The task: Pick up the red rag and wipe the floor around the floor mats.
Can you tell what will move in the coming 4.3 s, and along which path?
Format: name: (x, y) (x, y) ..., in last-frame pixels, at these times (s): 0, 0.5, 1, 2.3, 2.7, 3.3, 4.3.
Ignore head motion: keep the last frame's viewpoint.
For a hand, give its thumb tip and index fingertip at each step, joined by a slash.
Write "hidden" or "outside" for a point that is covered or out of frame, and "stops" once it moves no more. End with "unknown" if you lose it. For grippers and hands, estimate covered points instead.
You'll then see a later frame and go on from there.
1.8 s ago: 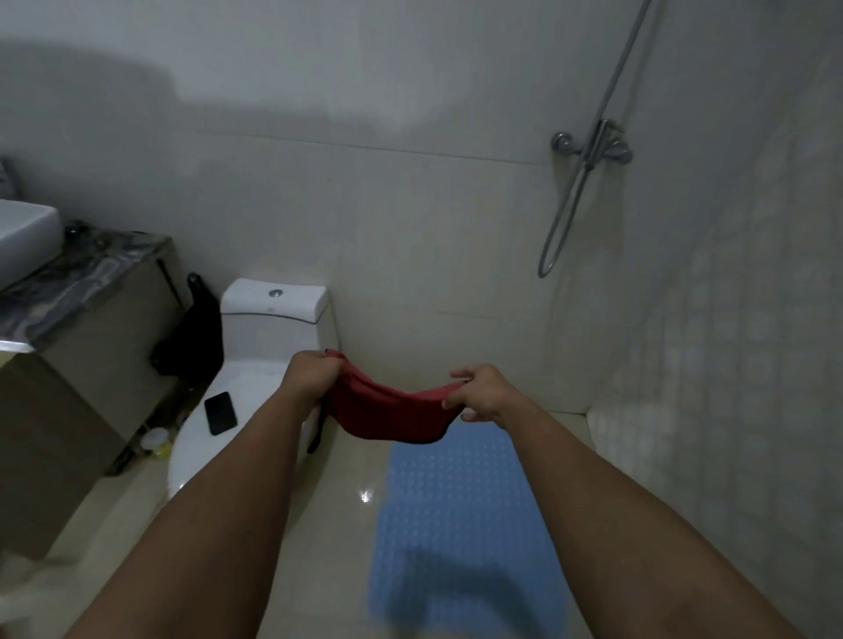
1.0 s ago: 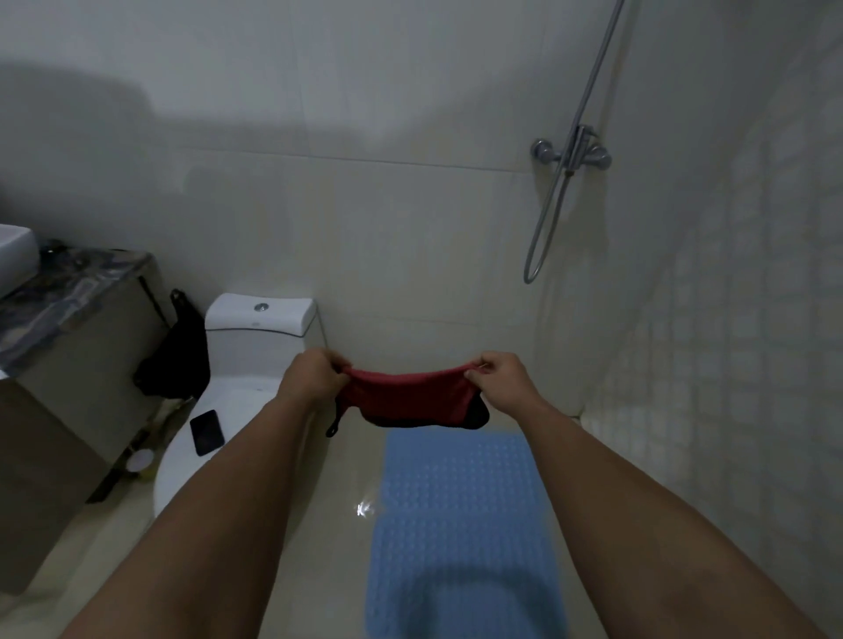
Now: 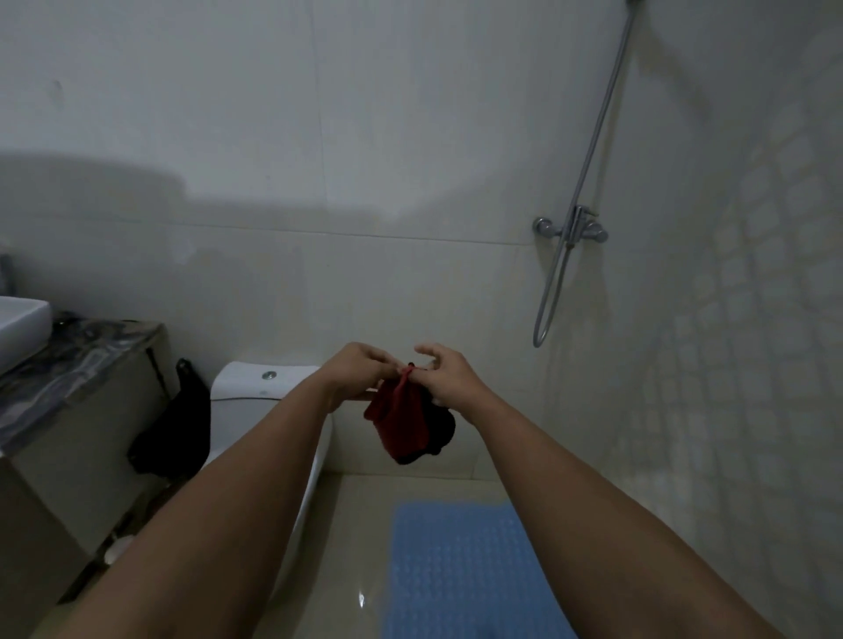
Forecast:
red and black rag: (410, 416) (465, 421) (522, 418) outside outside outside (367, 582)
left hand: (398, 371)/(403, 375) (432, 401)/(442, 401) (482, 391)/(481, 397) outside outside outside (372, 624)/(363, 604)
right hand: (405, 372)/(409, 354) (468, 380)/(468, 387) (528, 382)/(518, 388) outside outside outside (370, 601)/(361, 582)

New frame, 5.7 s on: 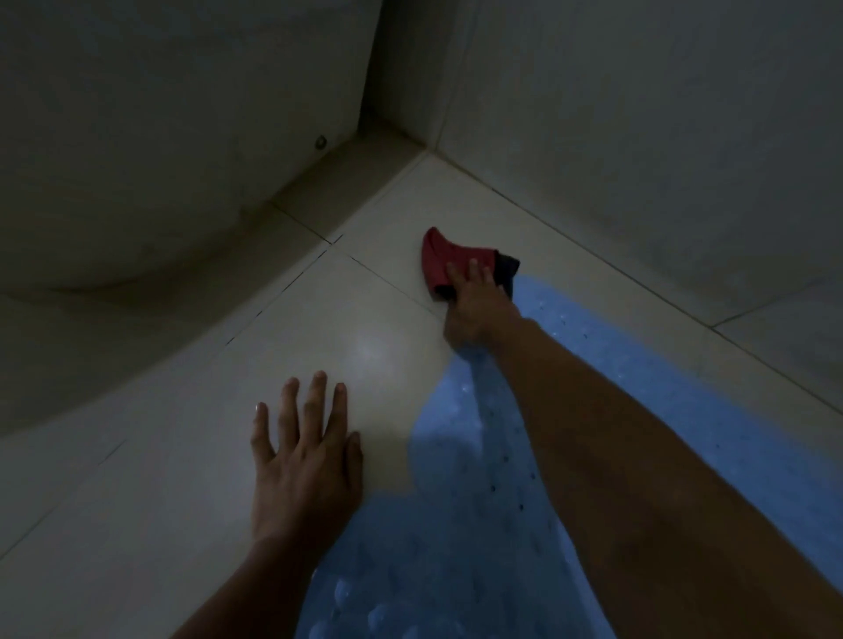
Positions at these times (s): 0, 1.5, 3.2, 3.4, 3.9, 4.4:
red and black rag: (465, 267) (535, 260) (664, 334) (744, 376) (712, 360) outside
left hand: (355, 436)/(334, 391) (482, 387)/(447, 336) (607, 449)/(596, 394) (611, 449)/(597, 392) (613, 451)/(595, 394) (630, 477)/(605, 393)
right hand: (453, 307)/(456, 263) (518, 275)/(529, 272) (650, 357)/(652, 335) (731, 393)/(724, 375) (712, 376)/(700, 371) outside

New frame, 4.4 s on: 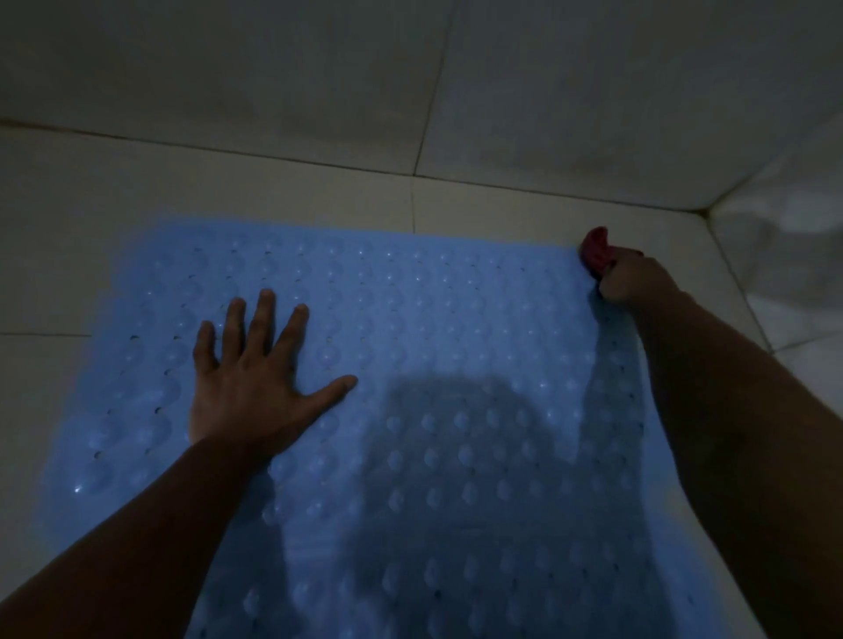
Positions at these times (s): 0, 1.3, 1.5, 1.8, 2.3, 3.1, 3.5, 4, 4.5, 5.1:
red and black rag: (606, 254) (703, 498) (703, 499) (700, 506) (795, 626) outside outside outside outside outside
left hand: (347, 376)/(297, 303) outside/(554, 570) outside/(552, 569) outside/(561, 577) outside outside outside outside unknown
right hand: (607, 274)/(605, 251) (696, 548)/(692, 500) (677, 540)/(691, 493) (670, 543)/(675, 488) outside/(760, 606) outside outside outside unknown

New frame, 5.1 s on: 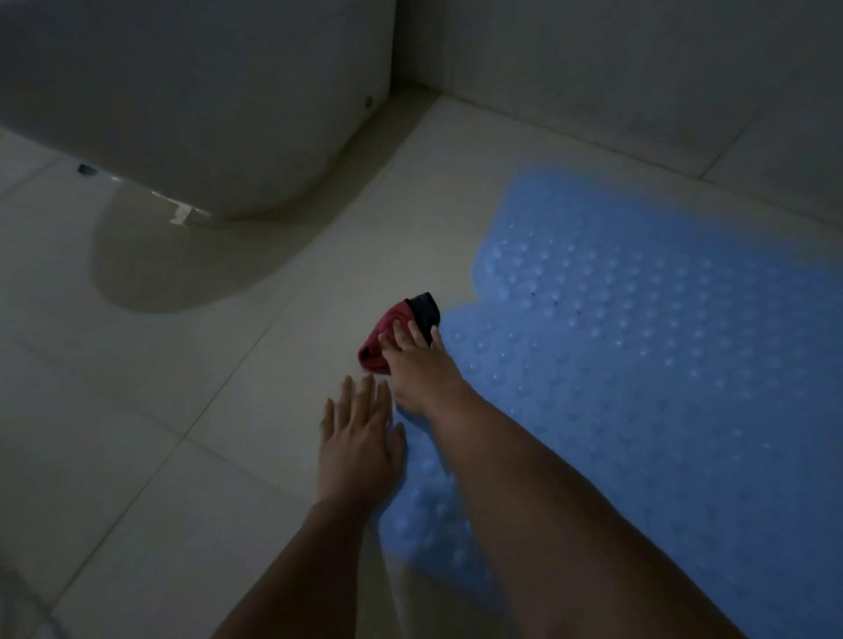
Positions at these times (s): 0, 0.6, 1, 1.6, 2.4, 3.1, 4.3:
red and black rag: (399, 332) (445, 266) (486, 293) hidden hidden hidden hidden
left hand: (398, 425)/(381, 390) (432, 400)/(406, 367) (465, 284)/(443, 247) unknown
right hand: (392, 370)/(386, 329) (448, 295)/(432, 274) (516, 271)/(489, 265) unknown

